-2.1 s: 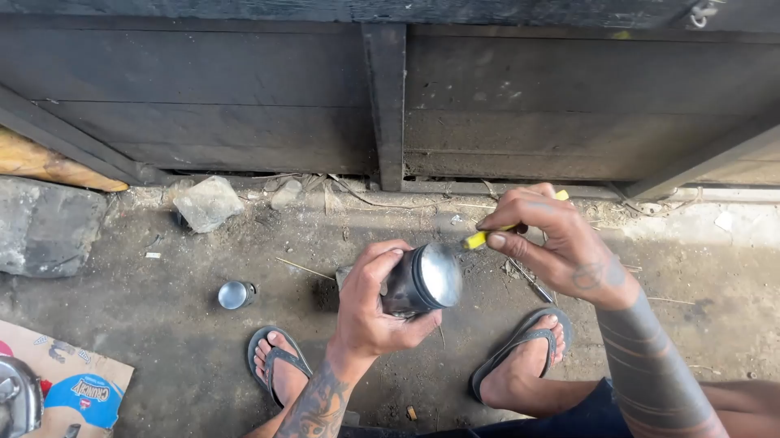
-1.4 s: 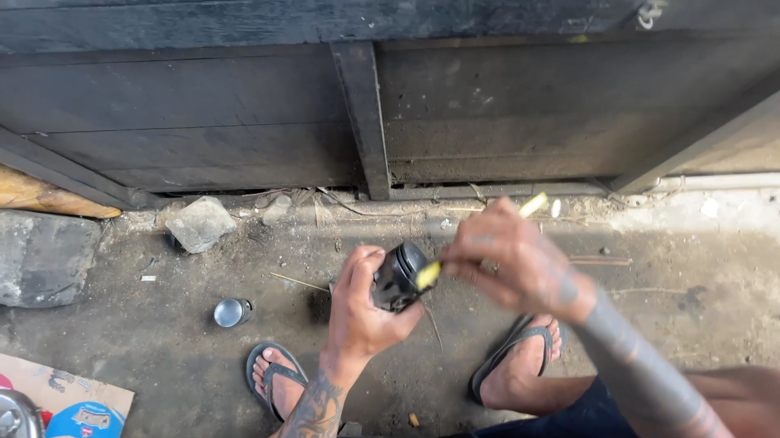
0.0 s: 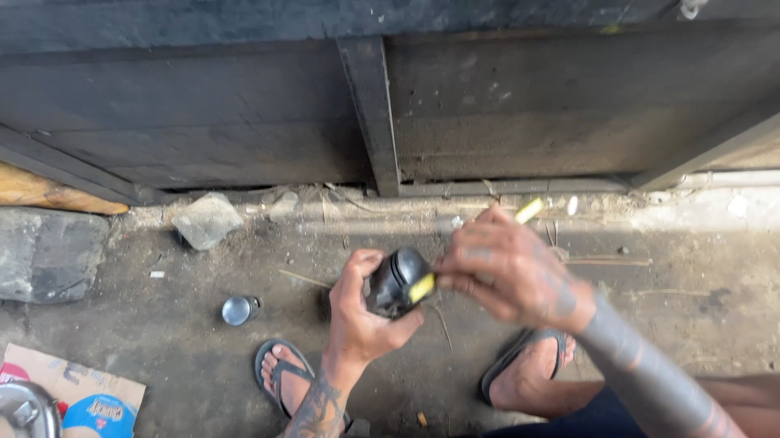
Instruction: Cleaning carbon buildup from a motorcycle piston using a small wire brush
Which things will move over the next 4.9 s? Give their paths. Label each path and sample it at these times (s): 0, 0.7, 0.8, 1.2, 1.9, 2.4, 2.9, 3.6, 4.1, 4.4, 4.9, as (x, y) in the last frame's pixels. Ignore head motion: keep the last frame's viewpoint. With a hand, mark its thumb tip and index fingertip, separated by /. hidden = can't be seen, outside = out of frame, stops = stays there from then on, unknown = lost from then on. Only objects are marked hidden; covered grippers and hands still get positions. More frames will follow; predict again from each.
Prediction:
large metal motorcycle piston: (400, 283) (390, 312) (387, 315) (389, 323) (405, 336) (402, 334) (393, 320) (372, 290) (367, 282) (379, 291) (388, 285)
small yellow wire brush: (475, 249) (520, 187) (517, 189) (511, 218) (495, 271) (483, 292) (487, 308) (497, 233) (467, 238) (467, 236) (467, 229)
left hand: (421, 310)/(386, 261) (402, 343)/(374, 277) (402, 348)/(374, 279) (393, 369)/(391, 282) (416, 374)/(403, 293) (413, 370)/(401, 295) (405, 362)/(403, 284) (382, 330)/(388, 268) (350, 321)/(364, 247) (339, 273)/(371, 252) (360, 267)/(398, 255)
right hand: (442, 282)/(441, 273) (493, 200)/(492, 194) (499, 202)/(496, 195) (489, 230)/(491, 219) (476, 289)/(468, 264) (462, 300)/(450, 282) (454, 323)/(441, 318) (456, 252)/(434, 241) (440, 262)/(425, 255) (427, 277)/(427, 263) (412, 300)/(414, 297)

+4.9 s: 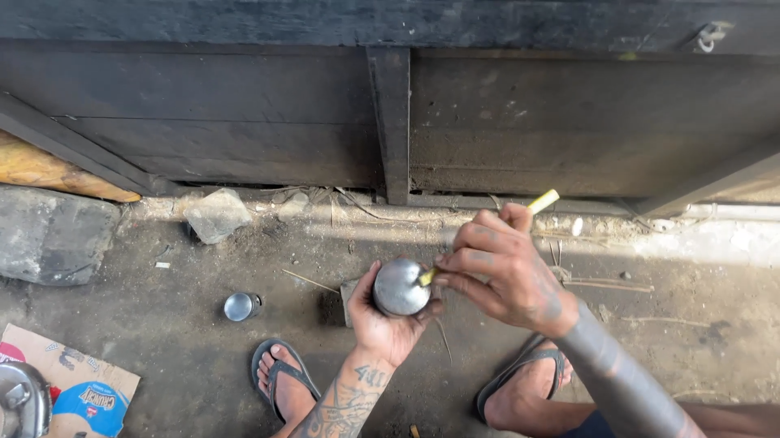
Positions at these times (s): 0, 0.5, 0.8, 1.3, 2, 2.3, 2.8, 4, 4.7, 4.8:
large metal motorcycle piston: (401, 287) (411, 299) (411, 291) (421, 308) (413, 309) (413, 302) (414, 310) (403, 305) (399, 305) (400, 314)
small yellow wire brush: (487, 237) (484, 255) (477, 258) (496, 239) (485, 266) (479, 261) (497, 244) (473, 286) (495, 252) (482, 288)
left hand: (375, 267)/(413, 258) (389, 270)/(410, 266) (394, 271)/(410, 267) (396, 281)/(416, 282) (393, 279)/(411, 276) (393, 283)/(405, 272) (389, 288)/(408, 284) (383, 284)/(411, 277) (379, 282)/(416, 280) (376, 280)/(420, 278)
right hand: (429, 302)/(430, 300) (438, 287)/(438, 285) (433, 317)/(432, 307) (436, 289)/(437, 281) (440, 296)/(438, 293) (428, 320)/(427, 316) (435, 300)/(437, 296) (434, 332)/(429, 332) (446, 320)/(445, 336) (450, 313)/(457, 324)

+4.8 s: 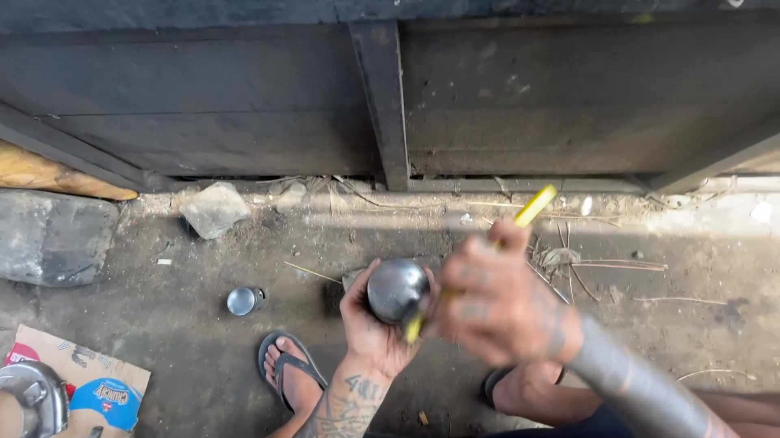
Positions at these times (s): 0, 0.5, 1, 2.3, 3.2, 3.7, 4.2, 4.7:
small yellow wire brush: (480, 263) (491, 234) (498, 234) (490, 249) (482, 252) (498, 220) (477, 265) (479, 243)
left hand: (371, 257)/(418, 252) (376, 258)/(418, 252) (371, 262)/(402, 254) (388, 266)/(403, 266) (397, 275)/(409, 262) (380, 270)/(400, 261) (377, 267)/(399, 259) (372, 268)/(399, 261)
right hand: (447, 290)/(455, 301) (445, 315)/(443, 319) (440, 285)/(439, 280) (439, 279)/(435, 282) (429, 307)/(433, 301) (444, 296)/(441, 313) (441, 293)/(440, 305) (434, 317)/(440, 330)

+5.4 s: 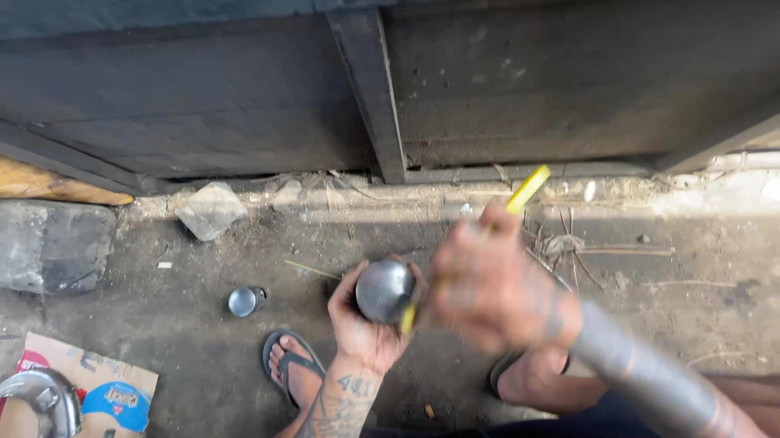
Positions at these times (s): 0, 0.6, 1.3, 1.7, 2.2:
large metal motorcycle piston: (385, 291) (387, 288) (394, 285) (389, 284) (396, 265)
small yellow wire brush: (475, 248) (480, 243) (488, 220) (514, 184) (471, 224)
left hand: (364, 260)/(396, 252) (362, 258)/(402, 251) (372, 266)/(412, 255) (366, 265)/(396, 253) (363, 256)/(379, 235)
right hand: (435, 286)/(433, 288) (439, 277)/(437, 279) (435, 295)/(442, 311) (460, 253)/(462, 256) (495, 223)/(454, 190)

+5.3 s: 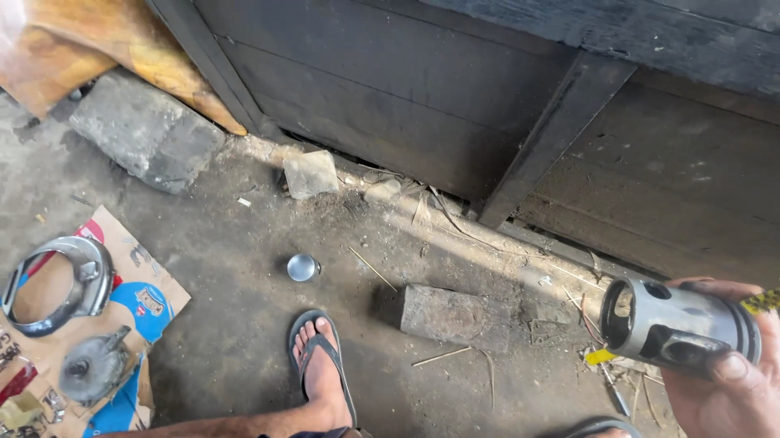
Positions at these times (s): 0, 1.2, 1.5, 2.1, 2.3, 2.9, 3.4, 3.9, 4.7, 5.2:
large metal motorcycle piston: (678, 326) (674, 319) (669, 319) (665, 316) (674, 314) (574, 338) (553, 315) (524, 317) (525, 307) (510, 313)
small yellow wire brush: (689, 326) (716, 312) (698, 314) (697, 314) (754, 300) (600, 310) (723, 260) (652, 297) (668, 278) (624, 293)
right hand: (721, 367)/(713, 289) (703, 352)/(725, 291) (702, 353)/(717, 286) (686, 348)/(712, 285) (698, 346)/(729, 283) (549, 378)/(573, 295) (704, 281)/(672, 295) (606, 340)/(600, 330) (593, 317)/(592, 300) (585, 331)/(571, 313)

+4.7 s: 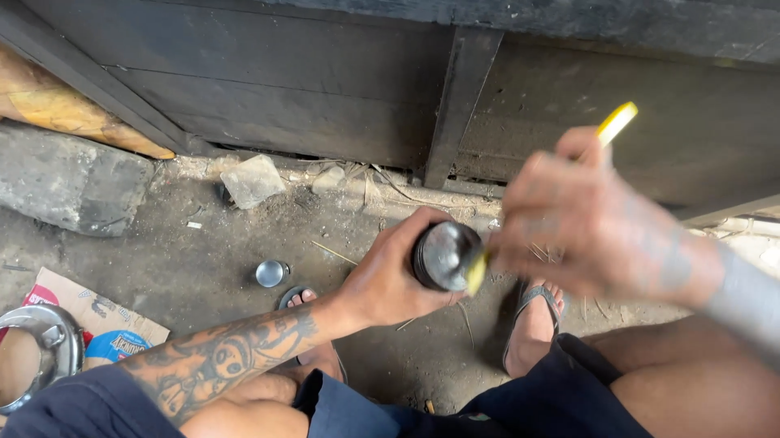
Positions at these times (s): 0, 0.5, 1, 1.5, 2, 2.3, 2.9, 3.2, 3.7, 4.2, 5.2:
large metal motorcycle piston: (447, 257) (439, 265) (446, 256) (441, 275) (442, 265) (438, 261) (435, 260) (431, 257) (430, 263) (431, 271) (437, 297)
small yellow wire brush: (551, 197) (519, 221) (543, 171) (522, 210) (528, 187) (541, 175) (529, 190) (523, 192) (538, 184) (523, 205) (509, 213)
left hand: (460, 296)/(454, 230) (448, 297)/(448, 236) (444, 293)/(442, 241) (443, 299)/(439, 250) (443, 293)/(434, 253) (440, 290)/(428, 242) (433, 290)/(421, 239) (429, 291)/(421, 249) (428, 296)/(419, 243) (433, 302)/(420, 254) (437, 318)/(437, 270)
right hand: (499, 251)/(495, 235) (496, 265)/(478, 253) (481, 265)/(470, 253) (474, 266)/(475, 251) (472, 267)/(473, 253) (473, 247)/(475, 237) (470, 237)/(479, 230) (463, 267)/(463, 254) (467, 237)/(478, 229) (467, 263)/(473, 250) (465, 286)/(469, 275)

